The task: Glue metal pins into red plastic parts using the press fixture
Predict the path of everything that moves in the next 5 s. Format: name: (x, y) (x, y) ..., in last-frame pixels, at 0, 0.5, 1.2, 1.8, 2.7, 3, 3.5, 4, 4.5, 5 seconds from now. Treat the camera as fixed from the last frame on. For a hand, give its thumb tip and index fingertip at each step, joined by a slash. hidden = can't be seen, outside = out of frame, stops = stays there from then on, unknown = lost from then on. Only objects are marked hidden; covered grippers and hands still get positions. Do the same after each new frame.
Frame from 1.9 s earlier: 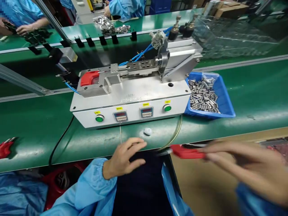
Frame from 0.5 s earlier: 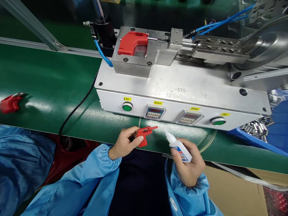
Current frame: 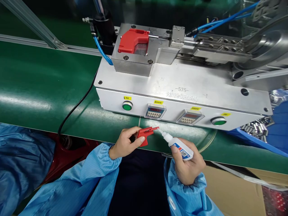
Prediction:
red plastic gun-shaped part: (144, 135) (145, 135) (145, 135) (143, 134) (139, 138) (138, 137) (138, 137) (143, 136) (148, 136) (148, 135)
white glue bottle: (180, 148) (180, 148) (179, 148) (175, 146) (178, 143) (190, 147) (185, 141) stops
small metal pin: hidden hidden hidden hidden hidden hidden hidden (270, 110) hidden (166, 13)
left hand: (145, 136)/(146, 134) (145, 137)/(146, 136) (146, 137)/(146, 136) (144, 135)/(145, 135) (140, 137)/(141, 135) (140, 138)/(140, 134) (140, 139)/(139, 134) (144, 139)/(146, 135) (148, 138)/(149, 137) (147, 138)/(148, 135)
right hand: (171, 142)/(172, 140) (172, 142)/(172, 140) (171, 142)/(171, 140) (168, 142)/(169, 138) (177, 146)/(177, 141) (183, 149)/(186, 139) (241, 152)/(234, 141) (264, 99)/(264, 105) unknown

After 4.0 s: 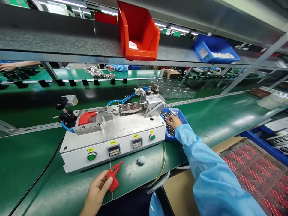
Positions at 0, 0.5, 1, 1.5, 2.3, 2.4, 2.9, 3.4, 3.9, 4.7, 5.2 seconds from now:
red plastic gun-shaped part: (113, 176) (116, 171) (115, 169) (115, 170) (114, 170) (114, 169) (100, 172) (87, 116) (91, 112) (84, 111) (84, 111)
red plastic gun-shaped part: (86, 117) (86, 117) (86, 117) (86, 117) (82, 105) (87, 112) (112, 127) stops
small metal pin: (167, 119) (139, 104) (98, 101) (96, 106) hidden hidden hidden hidden hidden hidden hidden
green button cap: (92, 157) (92, 157) (92, 157) (92, 157) (92, 157) (92, 157) (92, 157) (92, 157) (92, 157) (92, 157) (98, 164)
left hand: (112, 176)/(116, 173) (113, 171)/(117, 173) (111, 171)/(115, 171) (111, 172)/(115, 174) (110, 171)/(115, 172) (108, 171)/(114, 166) (96, 169)/(102, 162) (86, 121)/(85, 114) (87, 112)/(88, 113) (88, 153)/(90, 151) (91, 157)/(95, 149)
right hand: (162, 116)/(165, 118) (140, 105)/(137, 107) (103, 104)/(98, 104) (99, 107)/(94, 106) (89, 103)/(86, 104) (90, 108)/(88, 109) (125, 128)/(124, 124) (158, 139)/(159, 138) (162, 139)/(161, 139) (149, 133)/(152, 133) (150, 139)/(152, 144)

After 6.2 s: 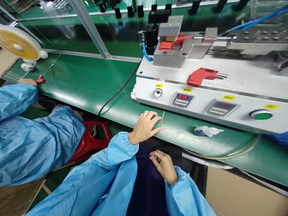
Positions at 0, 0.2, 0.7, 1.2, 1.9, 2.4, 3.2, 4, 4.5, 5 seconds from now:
green button cap: (158, 123) (156, 122) (156, 123) (154, 122) (151, 122) (152, 123) (158, 121) (158, 121) (158, 121) (160, 93)
left hand: (161, 126)/(161, 119) (158, 126)/(157, 119) (157, 125)/(157, 121) (155, 122)/(157, 122) (153, 120)/(153, 123) (155, 121)/(156, 123) (156, 106)/(156, 102) (161, 96)/(161, 89) (159, 121)/(158, 120) (162, 93)/(161, 89)
right hand: (150, 154)/(148, 157) (151, 152)/(150, 154) (153, 151)/(152, 149) (155, 150)/(153, 147) (154, 152)/(152, 154) (164, 153)/(163, 154) (169, 128)/(168, 132) (167, 126)/(166, 130) (169, 127)/(168, 131) (167, 126)/(166, 130)

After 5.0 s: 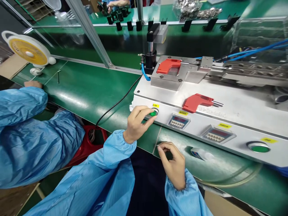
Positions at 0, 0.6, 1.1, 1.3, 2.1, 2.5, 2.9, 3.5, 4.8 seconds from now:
small white disc: hidden hidden hidden hidden (158, 146) (161, 145) (162, 146) (164, 150) (162, 146)
right hand: (159, 145)/(159, 149) (159, 145)/(159, 149) (159, 145)/(159, 149) (159, 145)/(159, 149) (159, 145)/(159, 149) (162, 144)/(164, 139) (163, 145)/(163, 141) (164, 149)/(164, 147) (163, 145)/(162, 142)

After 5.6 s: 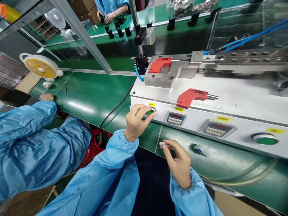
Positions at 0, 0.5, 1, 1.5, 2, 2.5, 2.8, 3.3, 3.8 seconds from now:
left hand: (155, 110)/(152, 110) (157, 111)/(154, 106) (153, 111)/(155, 107) (156, 113)/(148, 110) (157, 113)/(143, 110) (155, 114)/(144, 111) (156, 115)/(145, 111) (152, 109)/(148, 109) (153, 114)/(153, 108)

